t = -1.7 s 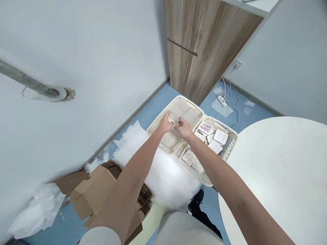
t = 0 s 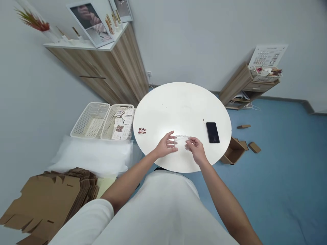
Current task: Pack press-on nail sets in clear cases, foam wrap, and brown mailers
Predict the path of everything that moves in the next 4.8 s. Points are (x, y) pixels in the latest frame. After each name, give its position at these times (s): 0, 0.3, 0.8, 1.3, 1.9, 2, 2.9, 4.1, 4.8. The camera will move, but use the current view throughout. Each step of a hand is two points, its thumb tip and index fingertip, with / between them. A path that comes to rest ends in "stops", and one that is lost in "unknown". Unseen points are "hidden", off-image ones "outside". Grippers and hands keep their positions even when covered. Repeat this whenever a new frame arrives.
clear plastic hinged case: (181, 142) (182, 142) (183, 144) (185, 142) (179, 148) (180, 148) (180, 144) (181, 145) (180, 142)
left hand: (178, 149)/(175, 131) (179, 152)/(176, 134) (181, 153)/(179, 134) (185, 152)/(182, 137) (177, 157)/(175, 146) (177, 157)/(175, 146) (176, 155)/(176, 146) (174, 155)/(175, 147) (150, 149)/(150, 143)
right hand: (189, 141)/(189, 139) (188, 144)/(190, 141) (184, 153)/(184, 143) (188, 149)/(188, 141) (185, 138)/(183, 142) (185, 137)/(183, 142) (203, 140)/(205, 135) (189, 154)/(187, 151) (172, 146)/(170, 143)

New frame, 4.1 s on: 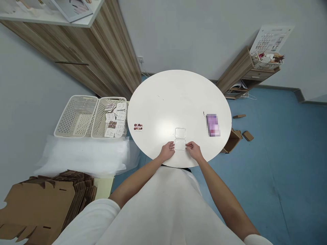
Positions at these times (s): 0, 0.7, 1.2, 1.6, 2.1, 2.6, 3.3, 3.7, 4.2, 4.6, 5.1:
clear plastic hinged case: (180, 140) (180, 137) (180, 137) (180, 137) (180, 137) (180, 137) (180, 137) (180, 137) (180, 139) (182, 135) (188, 135)
card of red press-on nails: (138, 127) (138, 127) (138, 127) (139, 127) (141, 127) (171, 139) (180, 143) (181, 144) (180, 144) (183, 140) (188, 142)
left hand: (173, 151)/(174, 142) (148, 146)/(147, 139) (133, 133)/(134, 124) (134, 132)/(137, 124) (139, 134)/(137, 122) (168, 146)/(167, 134) (177, 150)/(177, 140) (177, 151)/(177, 139) (176, 147)/(177, 142) (177, 142)/(175, 136) (183, 144)/(181, 137)
right hand: (189, 148)/(187, 146) (171, 142)/(169, 138) (145, 133)/(145, 126) (143, 132)/(144, 124) (145, 132)/(146, 123) (175, 145)/(174, 134) (184, 149)/(183, 139) (184, 150)/(183, 139) (185, 147)/(183, 139) (189, 140)/(187, 134) (194, 131)/(190, 127)

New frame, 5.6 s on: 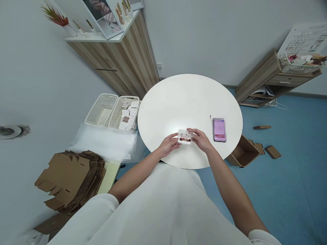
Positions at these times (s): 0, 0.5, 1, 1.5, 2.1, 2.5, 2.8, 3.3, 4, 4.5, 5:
clear plastic hinged case: (184, 137) (185, 137) (186, 138) (180, 137) (148, 125) (144, 119) stops
card of red press-on nails: (185, 137) (185, 137) (186, 138) (180, 137) (149, 125) (143, 121) stops
left hand: (179, 140)/(179, 135) (178, 140)/(179, 134) (179, 142)/(179, 140) (173, 140)/(173, 137) (145, 130)/(145, 127) (143, 125)/(141, 121) (143, 125)/(141, 122) (140, 131)/(138, 128) (126, 157)/(124, 152) (121, 153)/(118, 148) (115, 150)/(113, 146)
right hand: (192, 135)/(190, 133) (193, 139)/(192, 135) (191, 142)/(193, 139) (183, 140)/(186, 139) (152, 128)/(155, 126) (147, 123)/(150, 121) (147, 123)/(150, 120) (150, 129)/(152, 126) (132, 148)/(133, 144) (121, 145)/(126, 138) (110, 142)/(111, 135)

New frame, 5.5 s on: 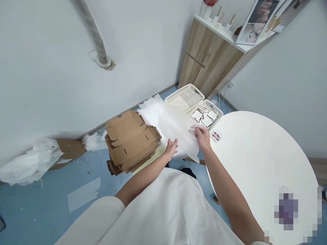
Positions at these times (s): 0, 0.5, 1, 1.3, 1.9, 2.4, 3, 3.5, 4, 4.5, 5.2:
clear plastic hinged case: (216, 136) (216, 136) (216, 136) (216, 136) (216, 136) (216, 136) (216, 136) (217, 136) (230, 146) (255, 187) (255, 193)
card of red press-on nails: (216, 136) (216, 136) (216, 136) (216, 136) (216, 136) (216, 136) (216, 136) (217, 136) (230, 146) (253, 186) (251, 193)
white foam wrap sheet: (176, 129) (208, 139) (227, 165) (231, 167) (226, 171) (223, 168) stops
left hand: (177, 140)/(170, 138) (203, 148)/(197, 138) (231, 169)/(228, 154) (234, 172)/(231, 158) (234, 174)/(234, 162) (232, 184)/(235, 173) (230, 171)/(229, 158) (213, 145)/(210, 133) (220, 153)/(222, 142) (237, 188)/(241, 180) (235, 193)/(238, 185)
right hand: (197, 129)/(194, 127) (240, 168)/(245, 160) (261, 206)/(255, 201) (259, 214)/(253, 208) (250, 212)/(248, 205) (246, 200)/(249, 192) (247, 183)/(249, 176) (220, 149)/(222, 142) (227, 157)/(230, 150) (250, 199)/(249, 190) (247, 204)/(246, 194)

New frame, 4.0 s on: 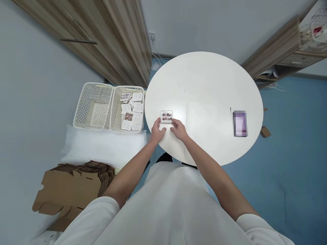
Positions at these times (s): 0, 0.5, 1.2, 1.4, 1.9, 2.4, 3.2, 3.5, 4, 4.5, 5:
clear plastic hinged case: (167, 117) (203, 135) (206, 140) (206, 141) (206, 141) (206, 141) (206, 141) (204, 144) (205, 145) hidden hidden
card of red press-on nails: (167, 117) (203, 135) (205, 141) (205, 141) (205, 141) (205, 141) (205, 141) hidden hidden hidden hidden
white foam wrap sheet: (186, 126) (186, 126) (186, 126) (186, 126) (193, 126) (193, 127) (192, 126) (192, 126) (192, 127) (194, 131) (191, 131)
left hand: (165, 129)/(160, 118) (194, 146)/(195, 135) (197, 149)/(196, 141) (194, 155)/(194, 146) (189, 158)/(192, 147) (191, 149)/(193, 147) (188, 143)/(187, 138) (190, 144)/(194, 142) (196, 149)/(198, 142) (200, 149)/(198, 149) (194, 141)/(192, 141)
right hand: (171, 129)/(172, 119) (208, 145)/(205, 138) (209, 149)/(206, 142) (204, 155)/(202, 151) (207, 148)/(205, 150) (210, 158)/(211, 145) (212, 144)/(211, 142) (209, 147)/(204, 144) (204, 149)/(203, 145) (208, 150)/(207, 149) (208, 139)/(205, 138)

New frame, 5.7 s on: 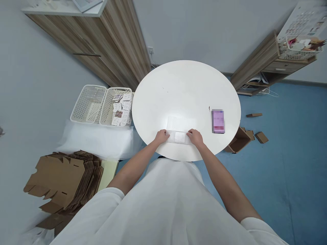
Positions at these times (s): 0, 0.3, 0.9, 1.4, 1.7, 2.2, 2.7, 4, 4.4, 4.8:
left hand: (169, 136)/(166, 136) (168, 134)/(165, 129) (182, 150)/(185, 140) (178, 144)/(179, 132) (179, 148)/(182, 140) (174, 145)/(173, 137) (168, 138)/(162, 134) (174, 143)/(178, 138) (176, 143)/(179, 135) (176, 148)/(177, 138)
right hand: (189, 134)/(188, 134) (194, 135)/(194, 132) (190, 138)/(200, 136) (183, 134)/(184, 134) (182, 137)/(180, 134) (182, 143)/(182, 135) (180, 144)/(179, 135) (180, 138)/(180, 136) (181, 148)/(177, 135) (179, 150)/(176, 141)

